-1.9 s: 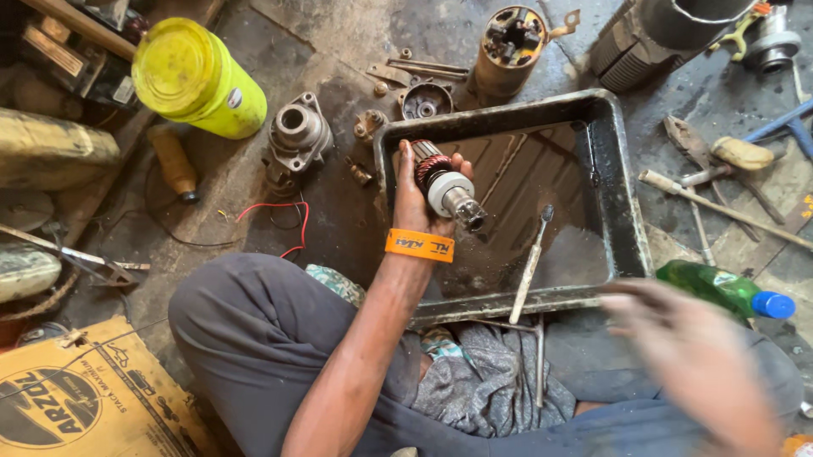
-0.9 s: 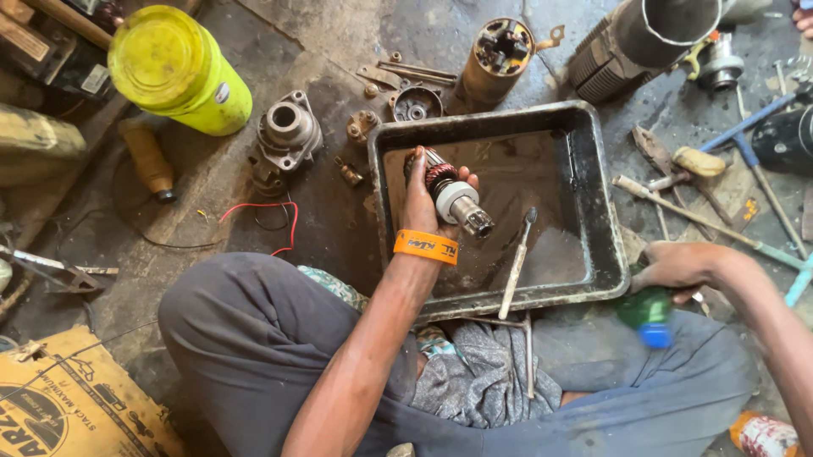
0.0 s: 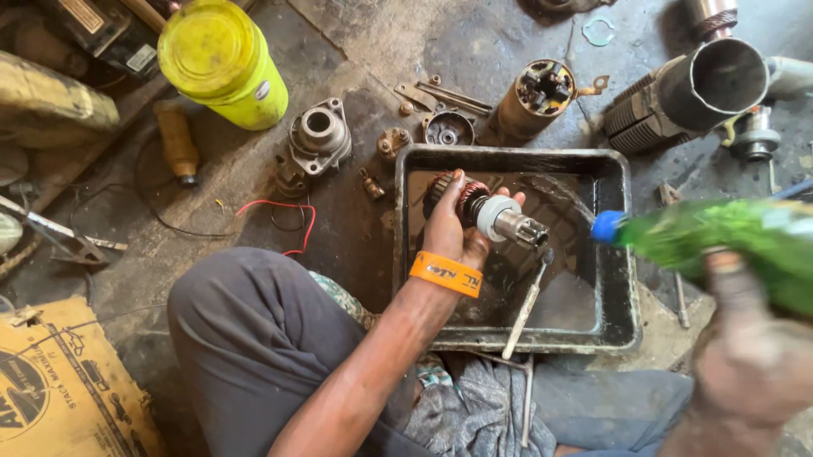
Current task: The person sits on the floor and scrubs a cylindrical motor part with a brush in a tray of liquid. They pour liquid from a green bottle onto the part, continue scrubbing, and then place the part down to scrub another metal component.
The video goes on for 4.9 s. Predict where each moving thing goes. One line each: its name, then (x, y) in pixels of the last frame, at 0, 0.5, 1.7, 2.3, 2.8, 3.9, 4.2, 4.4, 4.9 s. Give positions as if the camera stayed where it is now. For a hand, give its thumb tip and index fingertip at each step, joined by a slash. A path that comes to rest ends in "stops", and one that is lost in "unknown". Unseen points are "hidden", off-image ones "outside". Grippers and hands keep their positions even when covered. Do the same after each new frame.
copper-wound motor armature: (485, 209) (483, 210) (483, 210) (480, 200) (475, 204) (470, 188) (469, 187) (470, 185) (466, 203)
green plastic bottle with blue cap: (724, 241) (693, 281) (696, 282) (700, 280) (702, 282) (699, 281) (690, 281) (683, 281) (676, 288)
left hand: (456, 175)/(476, 189) (452, 176)/(471, 191) (472, 174)/(474, 179) (488, 173)/(471, 161) (447, 165)/(466, 179) (485, 173)/(460, 155) (500, 176)/(454, 149) (508, 180)/(448, 149) (471, 166)/(452, 162)
right hand: (687, 269)/(727, 239) (664, 282)/(700, 266) (673, 288)/(703, 273) (689, 302)/(705, 284) (698, 308)/(707, 289) (692, 288)/(720, 269) (667, 281)/(696, 264) (654, 279)/(696, 257) (649, 286)/(686, 274)

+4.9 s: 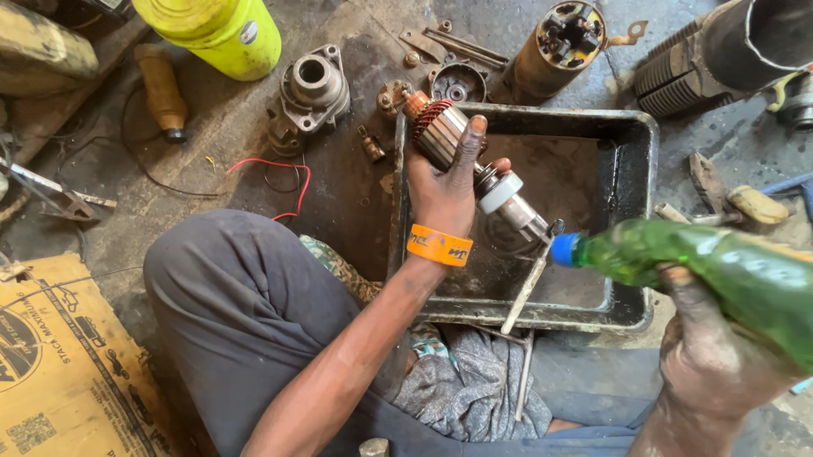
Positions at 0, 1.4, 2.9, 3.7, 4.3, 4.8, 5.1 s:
copper-wound motor armature: (473, 168) (537, 199) (539, 208) (530, 208) (535, 199) (537, 189) (539, 189)
green plastic bottle with blue cap: (699, 269) outside outside (747, 245) (754, 250) outside outside
left hand: (480, 126)/(459, 121) (524, 153)/(551, 145) (541, 183)/(549, 174) (534, 172)/(535, 174) (552, 185)/(528, 150) (566, 215)/(538, 150) (558, 219)/(552, 153)
right hand: (667, 266)/(710, 253) (791, 239)/outside (786, 235)/outside (685, 246)/(767, 216) (697, 251)/(798, 218) (774, 241)/outside (770, 242)/outside

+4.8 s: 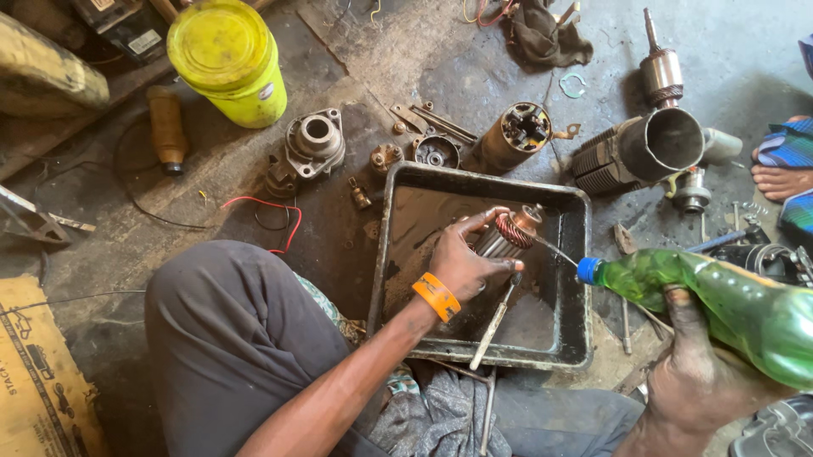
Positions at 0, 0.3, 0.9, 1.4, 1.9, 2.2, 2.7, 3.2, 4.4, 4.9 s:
copper-wound motor armature: (498, 244) (500, 244) (491, 239) (488, 235) (512, 235) (492, 241) (485, 240) (481, 230) (481, 242) (470, 244)
green plastic bottle with blue cap: (711, 298) (707, 295) (714, 290) (711, 283) (674, 288) (659, 283) (611, 287) (608, 308) (622, 370) (615, 379)
left hand: (522, 267)/(499, 211) (516, 270)/(511, 214) (492, 272)/(524, 219) (487, 272)/(510, 214) (520, 259)/(511, 202) (515, 229)/(483, 201) (497, 220)/(463, 203) (502, 226)/(470, 198) (493, 221)/(463, 217) (490, 226)/(452, 213)
right hand: (675, 294)/(753, 294) (672, 293)/(757, 287) (674, 282)/(723, 274) (665, 274)/(730, 262) (639, 288)/(684, 268) (620, 289)/(652, 268) (580, 298)/(614, 274) (582, 317)/(615, 293) (590, 360)/(619, 348) (586, 369)/(612, 359)

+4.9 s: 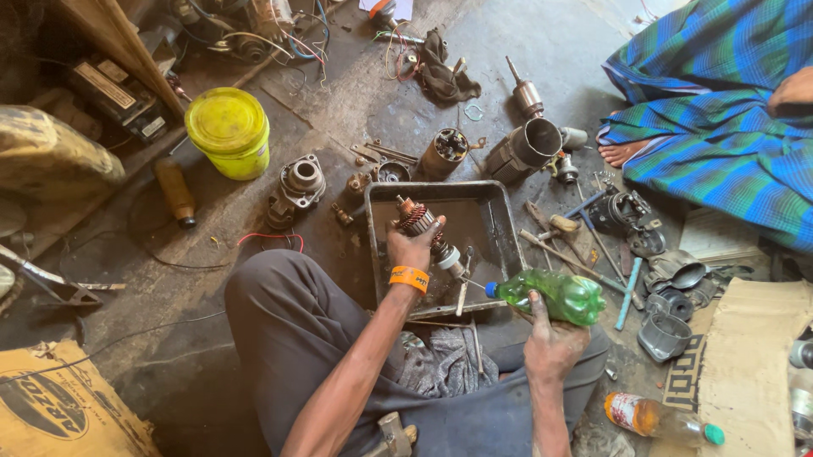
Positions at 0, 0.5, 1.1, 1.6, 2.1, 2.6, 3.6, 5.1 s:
copper-wound motor armature: (431, 239) (443, 242) (449, 242) (449, 243) (459, 234) (451, 235) (459, 215) (465, 224)
green plastic bottle with blue cap: (550, 296) (555, 269) (568, 255) (576, 245) (592, 245) (596, 249) (600, 258) (550, 269)
left hand: (442, 220)/(410, 219) (448, 221)/(440, 222) (449, 220)/(445, 220) (459, 229)/(445, 223) (473, 250)/(457, 220) (454, 248)/(449, 218) (474, 206)/(435, 182) (484, 231)/(441, 197)
right hand: (531, 295)/(545, 284) (538, 268)/(556, 256) (545, 258)/(563, 237) (551, 251)/(570, 233) (571, 244)/(586, 225) (574, 250)/(585, 231) (584, 264)/(589, 248) (539, 274)/(544, 256)

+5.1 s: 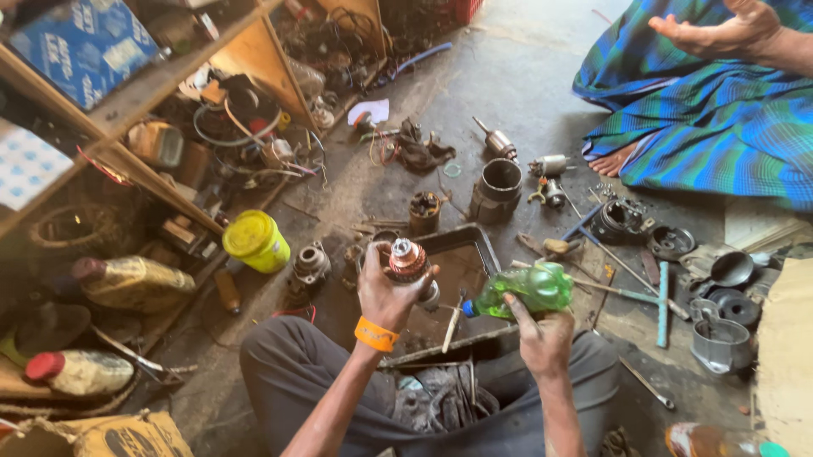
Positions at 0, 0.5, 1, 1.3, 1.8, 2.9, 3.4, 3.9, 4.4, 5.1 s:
copper-wound motor armature: (409, 267) (404, 258) (399, 262) (382, 265) (293, 231) (283, 297) stops
green plastic bottle with blue cap: (521, 292) (550, 299) (552, 301) (544, 299) (545, 298) (636, 352) (653, 351) stops
left hand: (436, 269)/(395, 250) (431, 267)/(389, 239) (422, 262)/(381, 246) (390, 251)/(358, 250) (309, 241)/(281, 218) (291, 282)/(273, 275) (241, 267)/(238, 267) (327, 274)/(326, 267) (404, 328)/(398, 321) (434, 222)/(411, 190)
right hand: (510, 299)/(513, 280) (545, 302)/(540, 291) (558, 302)/(555, 291) (560, 294)/(556, 282) (561, 295)/(557, 279) (665, 347)/(685, 343) (650, 330)/(666, 316) (634, 321)/(659, 310) (453, 315)/(468, 302) (455, 326)/(459, 305)

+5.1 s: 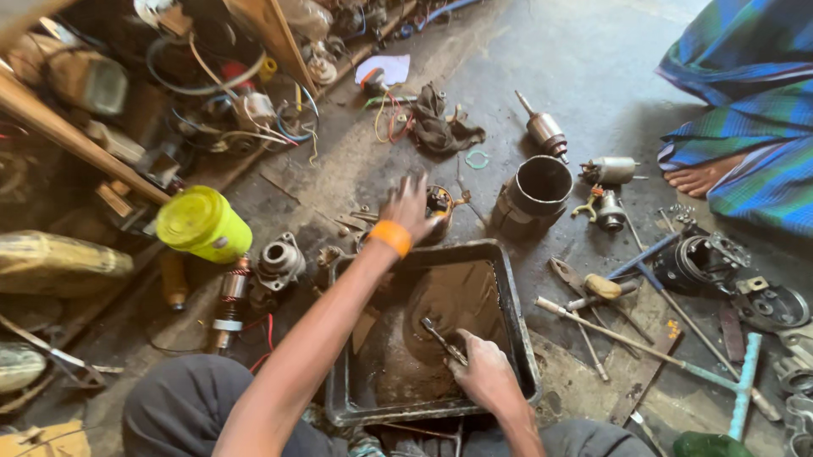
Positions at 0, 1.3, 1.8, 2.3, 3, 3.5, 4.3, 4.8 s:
white toothbrush: (451, 349) (480, 372) (480, 372) (480, 372) (480, 372) (480, 372) (484, 343) (465, 348)
rusty cylindrical motor housing: (434, 211) (417, 311) (439, 309) (466, 296) (468, 304) (471, 305) (440, 281) (419, 299)
metal socket wrench: (650, 434) (650, 434) hidden hidden outside outside hidden hidden
left hand: (445, 221)/(421, 176) (431, 325)/(411, 272) (451, 322)/(430, 279) (482, 306)/(461, 257) (476, 320)/(473, 267) (485, 318)/(475, 267) (448, 293)/(425, 253) (423, 320)/(412, 273)
right hand: (450, 359)/(459, 331) (517, 436)/(533, 405) outside (604, 246)/(601, 259) outside outside (521, 361)/(524, 340) (490, 359)/(489, 340)

